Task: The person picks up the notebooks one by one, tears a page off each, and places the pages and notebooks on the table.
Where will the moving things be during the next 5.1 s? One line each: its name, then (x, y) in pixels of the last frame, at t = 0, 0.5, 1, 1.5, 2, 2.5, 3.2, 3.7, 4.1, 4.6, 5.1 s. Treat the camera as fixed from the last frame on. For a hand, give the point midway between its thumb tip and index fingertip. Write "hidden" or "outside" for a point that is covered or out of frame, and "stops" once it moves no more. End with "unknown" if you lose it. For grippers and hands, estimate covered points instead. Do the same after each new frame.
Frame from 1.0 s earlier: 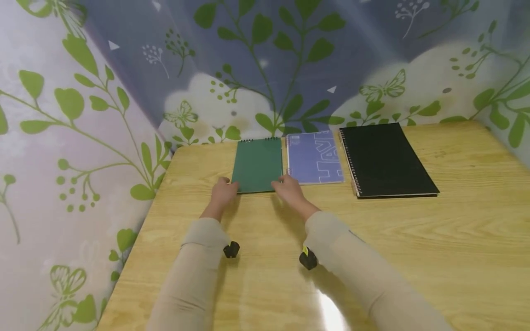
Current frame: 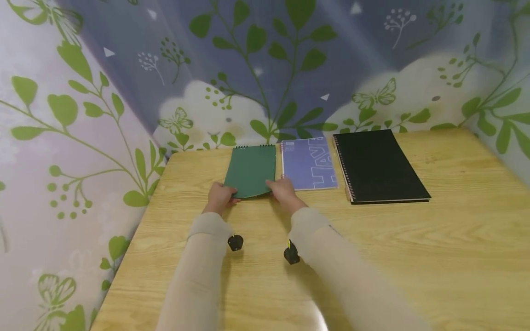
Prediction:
green spiral notebook: (251, 171) (249, 173) (249, 182) (247, 209) (248, 213) (249, 212) (248, 213) (249, 212) (249, 213) (250, 204) (252, 197)
left hand: (234, 187) (234, 189) (230, 199) (226, 226) (227, 232) (227, 229) (223, 219) (219, 194) (217, 176) (233, 174) (236, 173)
right hand: (271, 181) (268, 185) (268, 198) (268, 226) (270, 229) (272, 229) (271, 207) (264, 220) (264, 235) (265, 234) (265, 239)

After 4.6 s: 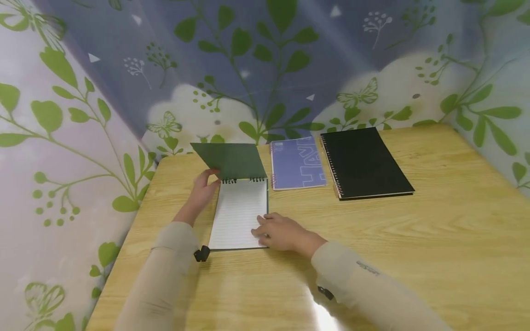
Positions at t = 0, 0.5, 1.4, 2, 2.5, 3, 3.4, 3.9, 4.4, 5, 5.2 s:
white lined page: (239, 213) (239, 213) (241, 217) (242, 219) (241, 218) (242, 212) (242, 207) (240, 203) (237, 199) (229, 192) (225, 191)
left hand: (223, 175) (226, 174) (232, 183) (233, 185) (232, 188) (241, 214) (232, 226) (218, 212) (213, 206) (204, 200) (200, 196)
right hand: (255, 233) (255, 239) (257, 237) (259, 238) (257, 235) (258, 228) (260, 216) (274, 190) (263, 182) stops

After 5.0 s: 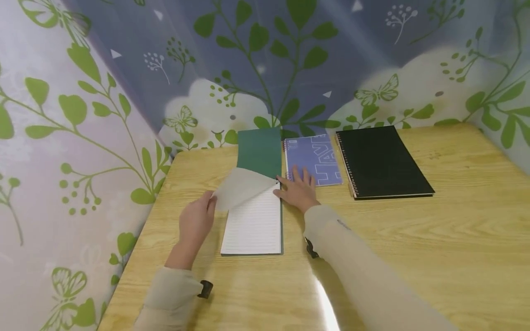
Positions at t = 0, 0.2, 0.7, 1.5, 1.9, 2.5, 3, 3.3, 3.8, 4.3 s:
white lined page: (243, 188) (239, 186) (236, 190) (229, 189) (230, 188) (216, 182) (212, 180) (212, 181) (204, 180) (200, 180)
left hand: (218, 195) (215, 191) (213, 195) (212, 196) (209, 196) (198, 194) (195, 193) (194, 194) (189, 195) (186, 196)

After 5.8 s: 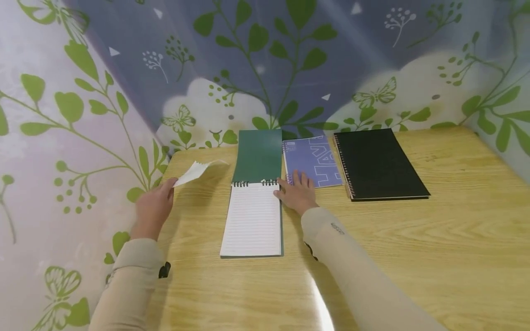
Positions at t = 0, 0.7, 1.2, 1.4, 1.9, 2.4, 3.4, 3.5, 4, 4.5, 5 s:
green spiral notebook: (255, 199) (255, 199) (255, 199) (255, 199) (255, 199) (255, 199) (255, 197) (255, 197) (254, 200) (252, 206) (252, 216)
white lined page: (195, 171) (205, 189) (198, 189) stops
left hand: (179, 181) (196, 206) (198, 197) (205, 183) (238, 170) (235, 169) (238, 164) (240, 162) (232, 139) (235, 151) (235, 187)

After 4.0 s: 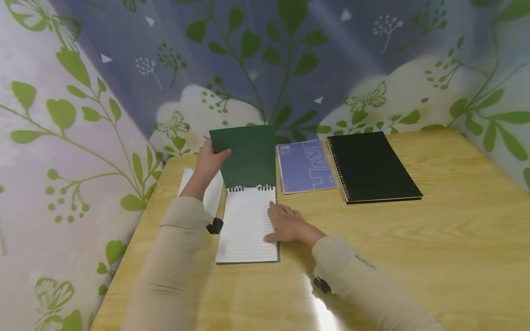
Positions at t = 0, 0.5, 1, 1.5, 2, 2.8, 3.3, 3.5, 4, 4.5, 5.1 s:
green spiral notebook: (249, 204) (248, 210) (248, 221) (246, 215) (246, 215) (246, 205) stops
left hand: (227, 144) (230, 156) (230, 192) (236, 220) (247, 236) (249, 227) (275, 182) (287, 176) (287, 179) (291, 179) (290, 184)
right hand: (266, 218) (266, 218) (265, 218) (270, 205) (265, 216) (265, 211) (324, 166) (326, 167) (324, 178) (328, 181) (334, 182)

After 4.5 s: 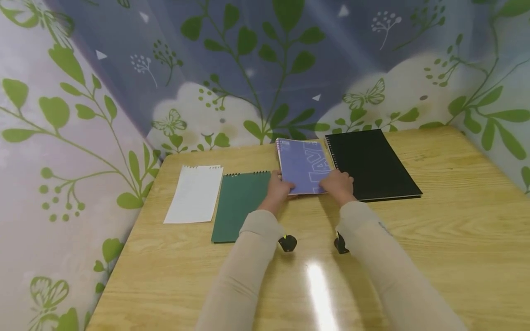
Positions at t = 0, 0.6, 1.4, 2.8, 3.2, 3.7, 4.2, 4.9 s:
purple spiral notebook: (305, 166) (308, 170) (307, 199) (297, 197) (293, 198) (283, 200) stops
left hand: (289, 177) (287, 183) (290, 209) (272, 170) (260, 179) (238, 192) (230, 205) (232, 208)
right hand: (326, 180) (332, 181) (330, 206) (275, 206) (265, 217) (284, 209) (322, 195) (322, 195)

